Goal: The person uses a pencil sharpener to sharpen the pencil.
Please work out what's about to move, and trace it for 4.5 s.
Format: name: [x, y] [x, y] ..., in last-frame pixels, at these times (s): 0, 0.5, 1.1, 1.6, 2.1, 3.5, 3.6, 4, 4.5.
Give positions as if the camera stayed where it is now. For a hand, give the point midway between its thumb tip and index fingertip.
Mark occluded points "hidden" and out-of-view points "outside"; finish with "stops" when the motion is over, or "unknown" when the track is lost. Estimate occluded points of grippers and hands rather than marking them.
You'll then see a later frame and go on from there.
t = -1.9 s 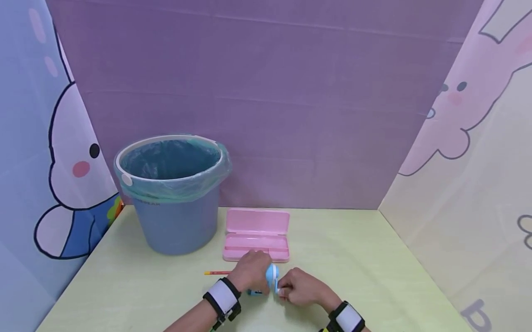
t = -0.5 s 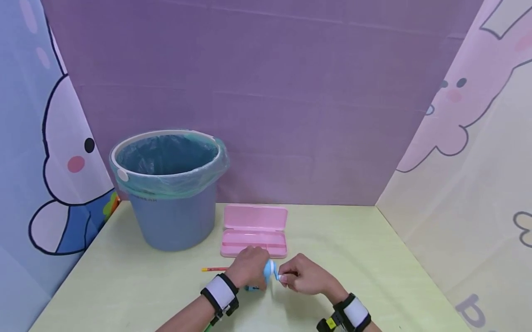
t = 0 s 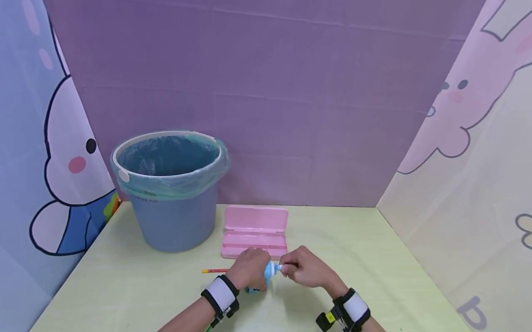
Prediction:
blue pencil sharpener crank handle: [278, 267] [278, 262] [277, 253] [276, 253] [275, 256] [277, 269] [278, 271] [277, 274] [276, 278]
right hand: [281, 265] [280, 260] [277, 251] [275, 252] [274, 255] [275, 273] [275, 275] [275, 277] [275, 282]

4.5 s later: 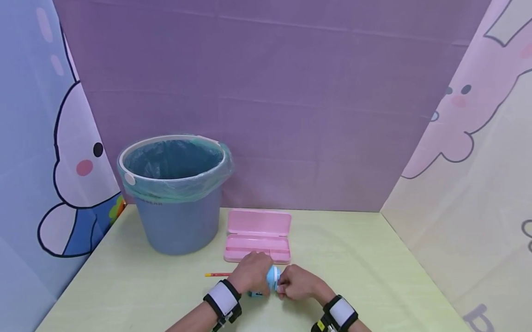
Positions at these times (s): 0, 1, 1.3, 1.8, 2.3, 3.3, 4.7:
blue pencil sharpener crank handle: [278, 282] [279, 291] [279, 292] [281, 285] [282, 277] [281, 264] [279, 257]
right hand: [278, 286] [281, 291] [282, 291] [284, 285] [284, 277] [282, 262] [278, 255]

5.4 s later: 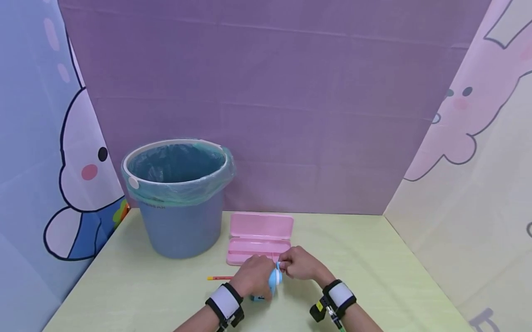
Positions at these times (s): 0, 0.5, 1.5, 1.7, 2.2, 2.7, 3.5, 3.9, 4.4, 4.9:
blue pencil sharpener crank handle: [279, 264] [281, 270] [282, 279] [281, 280] [280, 289] [281, 293] [283, 291] [284, 289] [284, 285] [283, 275]
right hand: [279, 263] [281, 268] [281, 280] [280, 283] [282, 290] [284, 293] [286, 290] [286, 288] [287, 284] [286, 273]

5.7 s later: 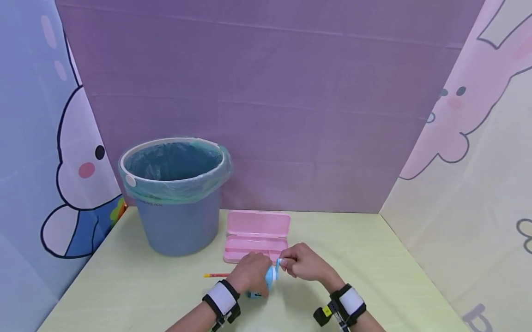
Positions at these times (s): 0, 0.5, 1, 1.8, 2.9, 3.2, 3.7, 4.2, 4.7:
blue pencil sharpener crank handle: [279, 263] [278, 257] [276, 260] [278, 270] [278, 281] [276, 284] [277, 291] [279, 288] [279, 281]
right hand: [280, 261] [280, 256] [277, 259] [276, 269] [275, 284] [276, 286] [279, 290] [282, 287] [283, 282]

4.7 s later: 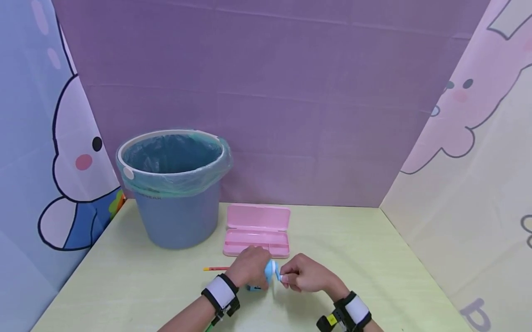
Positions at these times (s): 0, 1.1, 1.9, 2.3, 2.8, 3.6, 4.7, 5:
blue pencil sharpener crank handle: [279, 276] [279, 262] [278, 253] [276, 251] [276, 258] [278, 267] [276, 281] [276, 284]
right hand: [282, 276] [280, 259] [279, 251] [275, 249] [275, 256] [277, 270] [276, 281] [276, 283]

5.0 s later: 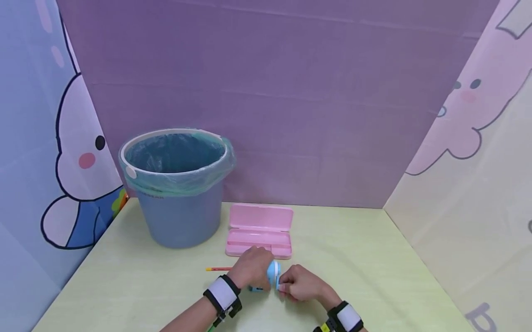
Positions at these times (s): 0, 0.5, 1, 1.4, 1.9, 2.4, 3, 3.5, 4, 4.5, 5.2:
blue pencil sharpener crank handle: [278, 285] [280, 286] [281, 279] [282, 273] [282, 268] [282, 259] [281, 255] [280, 252] [278, 252] [278, 254] [279, 261]
right hand: [279, 284] [281, 286] [283, 279] [283, 273] [283, 267] [283, 258] [281, 253] [279, 250] [278, 250] [277, 253] [276, 258]

